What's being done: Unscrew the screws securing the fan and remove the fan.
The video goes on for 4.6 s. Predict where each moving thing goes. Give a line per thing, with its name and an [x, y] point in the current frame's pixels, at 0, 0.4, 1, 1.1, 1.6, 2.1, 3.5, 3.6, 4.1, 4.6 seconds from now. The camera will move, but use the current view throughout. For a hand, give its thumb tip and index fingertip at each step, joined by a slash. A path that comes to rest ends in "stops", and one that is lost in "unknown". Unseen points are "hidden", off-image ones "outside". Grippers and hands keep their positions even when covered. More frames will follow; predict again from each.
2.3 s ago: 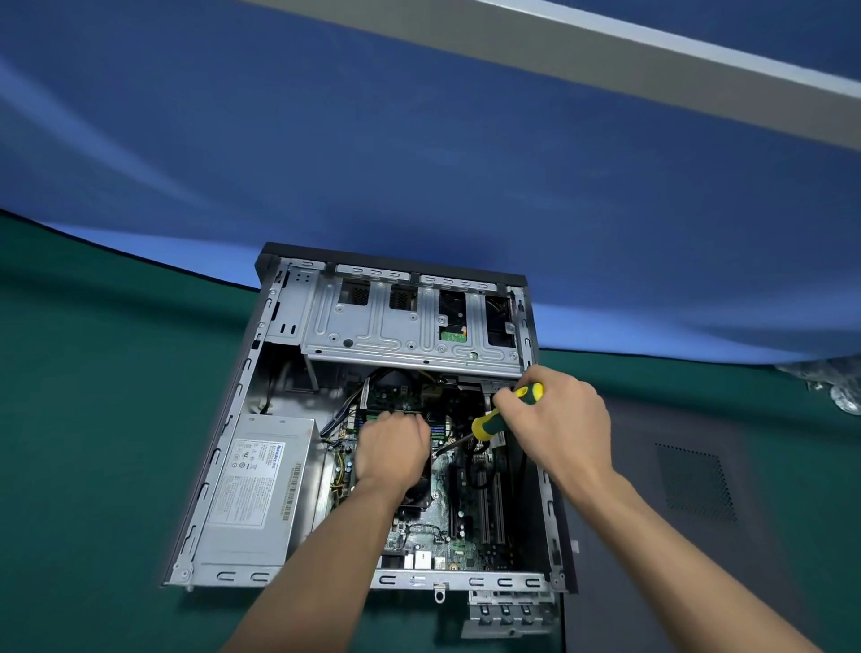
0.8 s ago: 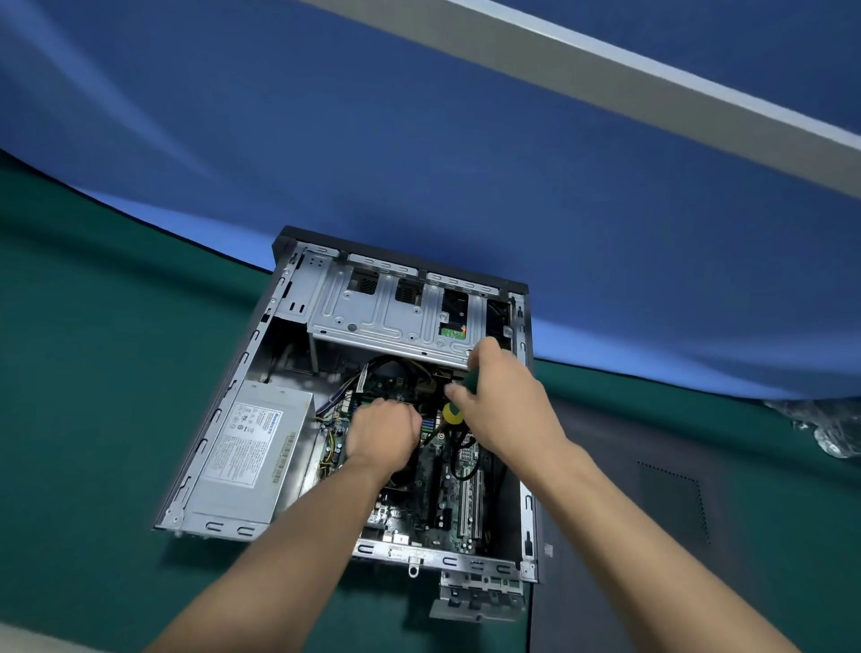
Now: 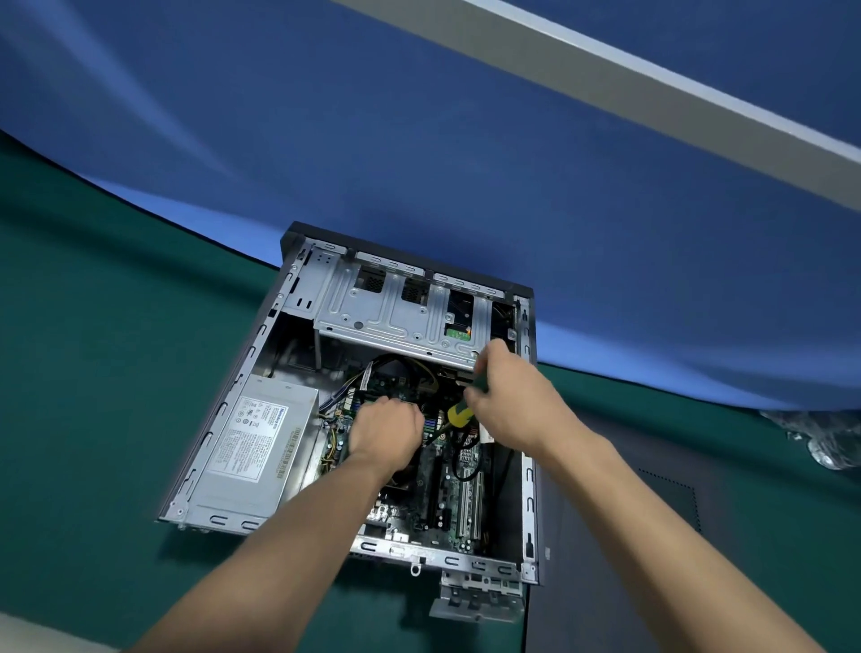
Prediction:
green and yellow screwdriver: [460, 415] [459, 417] [464, 420] [458, 419] [468, 421] [457, 414] [473, 425] [476, 423] [482, 426] [466, 426]
right hand: [471, 379]/[482, 375] [451, 368]/[481, 373] [461, 364]/[498, 370] [463, 374]/[483, 377] [481, 359]/[509, 382] [456, 354]/[481, 362] [463, 397]/[494, 395] [483, 377]/[516, 391] [483, 421]/[506, 405] [474, 402]/[486, 390]

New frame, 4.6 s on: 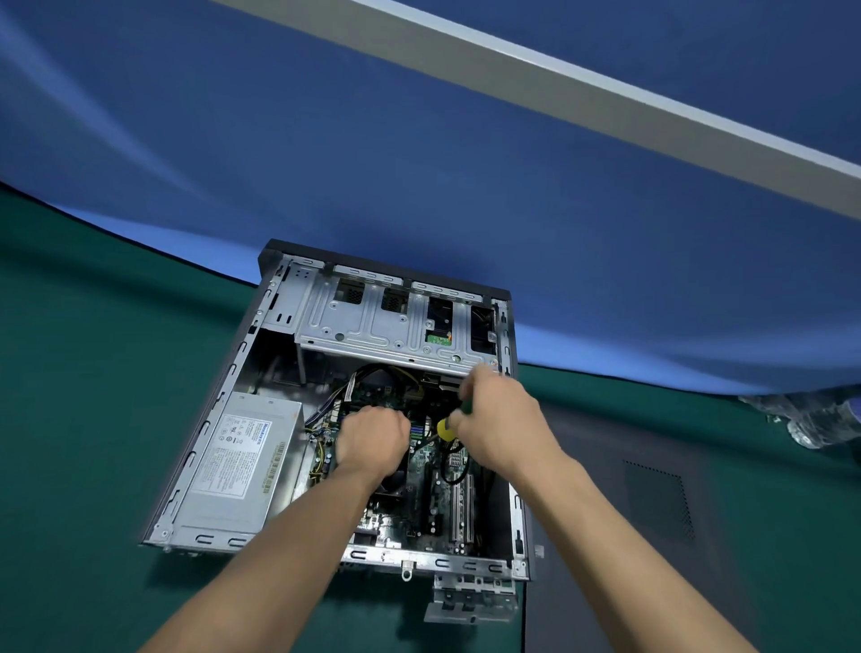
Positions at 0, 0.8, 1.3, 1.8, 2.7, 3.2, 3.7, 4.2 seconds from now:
green and yellow screwdriver: [448, 428] [439, 423] [452, 460] [454, 460] [433, 451] [436, 461] stops
right hand: [455, 404]/[466, 391] [433, 399]/[443, 380] [462, 405]/[471, 428] [468, 404]/[473, 424] [434, 434]/[444, 416] [432, 414]/[457, 416] [437, 411]/[457, 414] [445, 405]/[477, 429]

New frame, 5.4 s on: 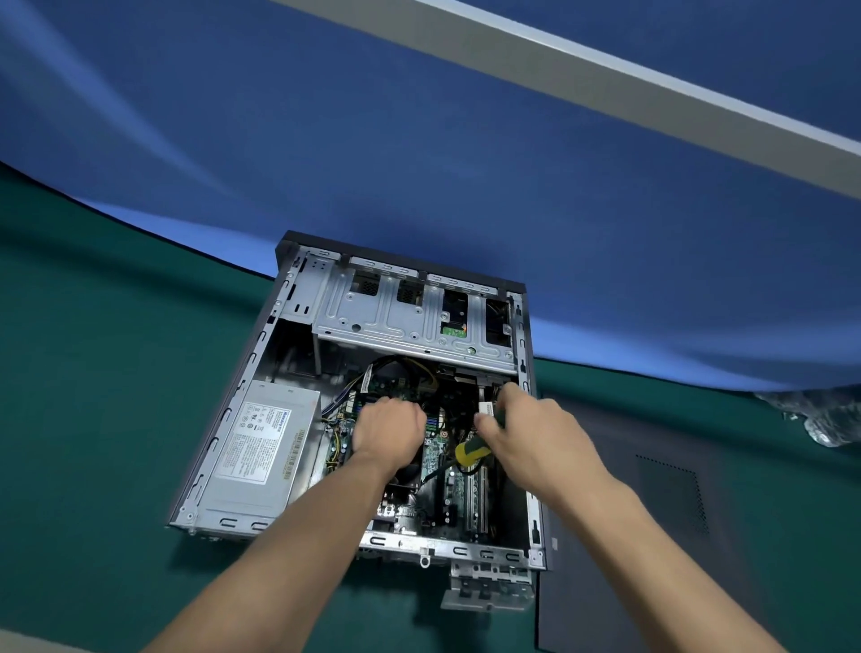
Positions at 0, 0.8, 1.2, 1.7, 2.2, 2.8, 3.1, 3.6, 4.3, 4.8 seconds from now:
green and yellow screwdriver: [471, 451] [469, 446] [470, 452] [458, 446] [493, 372] [405, 381] [400, 379] [370, 381] [363, 378] [366, 375]
left hand: [411, 403]/[404, 432] [412, 402]/[404, 431] [414, 401]/[405, 431] [413, 401]/[403, 430] [438, 421]/[415, 416] [429, 420]/[413, 423] [424, 428]/[417, 425] [429, 424]/[424, 421] [427, 439]/[418, 443] [431, 426]/[425, 426]
right hand: [474, 405]/[498, 412] [477, 407]/[491, 406] [476, 402]/[503, 413] [460, 428]/[466, 405] [513, 345]/[532, 350] [403, 348]/[428, 352] [398, 345]/[421, 347] [338, 333]/[402, 347] [343, 338]/[372, 332] [345, 335]/[380, 329]

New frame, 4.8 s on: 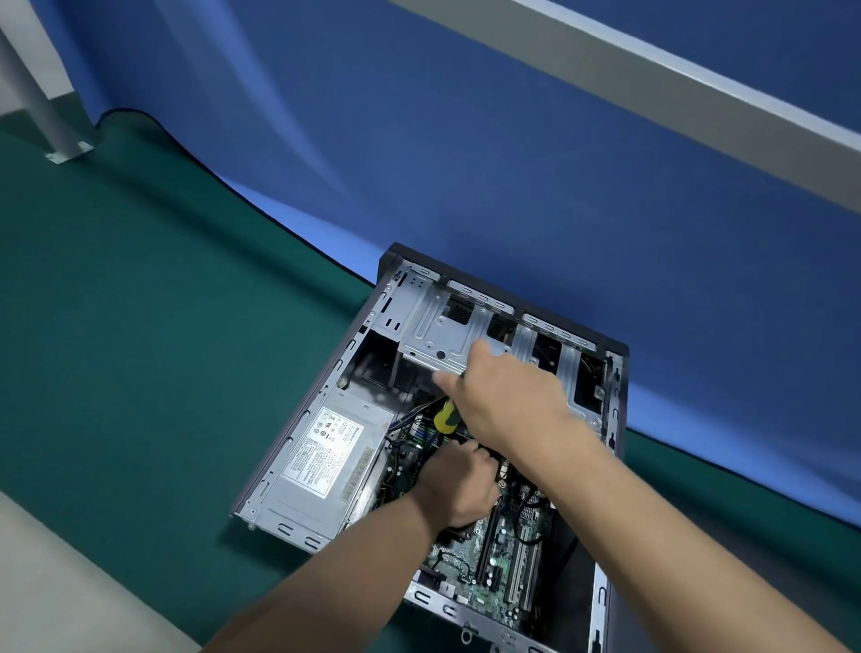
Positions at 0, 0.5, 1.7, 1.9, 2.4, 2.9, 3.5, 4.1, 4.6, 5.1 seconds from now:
green and yellow screwdriver: [448, 416] [445, 421] [441, 415] [424, 393] [447, 408] [453, 421] [469, 409] [559, 412] [483, 483] [459, 483]
left hand: [495, 478]/[485, 472] [483, 510]/[469, 514] unknown
right hand: [436, 369]/[472, 371] [437, 392]/[462, 382] [420, 405]/[445, 404] [392, 383]/[435, 397] [439, 396]/[448, 375] [444, 366]/[473, 363] [458, 377]/[480, 364] [597, 382]/[603, 390] [506, 447]/[523, 455] [478, 454]/[495, 464]

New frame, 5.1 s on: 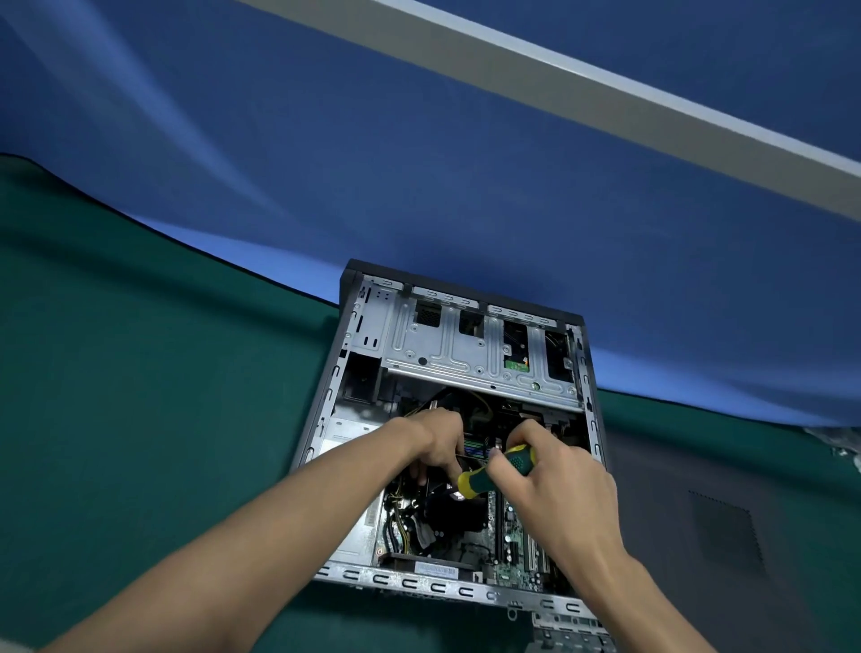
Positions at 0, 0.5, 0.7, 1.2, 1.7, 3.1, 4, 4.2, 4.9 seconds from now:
green and yellow screwdriver: [479, 479] [467, 481] [456, 483] [450, 484] [449, 473] [459, 485] [465, 478] [468, 474] [461, 479]
left hand: [456, 482]/[451, 462] [450, 471]/[448, 467] [441, 462]/[443, 464] [442, 467]/[443, 469] [443, 462]/[442, 466] [448, 468]/[445, 468] [451, 468]/[447, 466] [446, 468]/[448, 467] [444, 465]/[441, 467]
right hand: [490, 449]/[507, 454] [458, 450]/[490, 449] [449, 445]/[476, 450] [438, 448]/[474, 444] [443, 449]/[463, 438] [464, 440]/[486, 452] [473, 466]/[475, 449] [449, 460]/[476, 447] [452, 445]/[489, 442]

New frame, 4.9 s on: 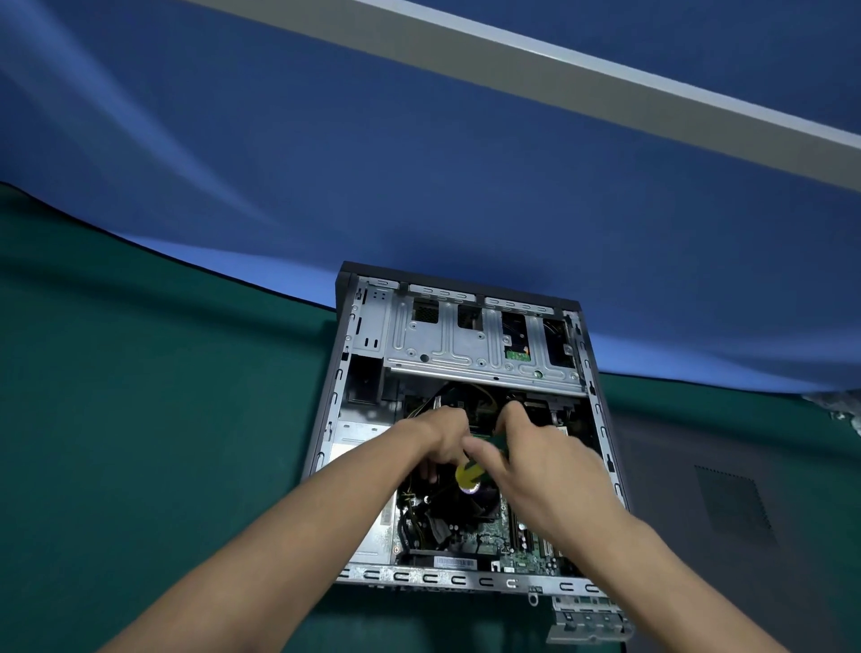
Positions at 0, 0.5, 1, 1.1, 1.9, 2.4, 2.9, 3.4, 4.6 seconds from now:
green and yellow screwdriver: [472, 471] [467, 469] [564, 406] [563, 381] [458, 353] [457, 317] stops
black CPU cooling fan: [467, 494] [467, 494] [467, 494] [467, 494] [467, 494] [467, 494] [465, 481] [464, 482] [533, 440]
left hand: [453, 459]/[451, 461] [450, 460]/[453, 459] [458, 447]/[462, 443] [457, 435]/[456, 438] [426, 415]/[422, 426] [418, 436]/[412, 431] [421, 442]/[409, 440] [428, 450]/[417, 451] [471, 385]/[488, 400]
right hand: [461, 439]/[497, 433] [462, 458]/[472, 434] [614, 374]/[610, 391] [616, 365]/[604, 381] [485, 341]/[508, 357] [510, 424]/[510, 406] [497, 466]/[484, 435] [496, 462]/[479, 435] [518, 461]/[528, 386]

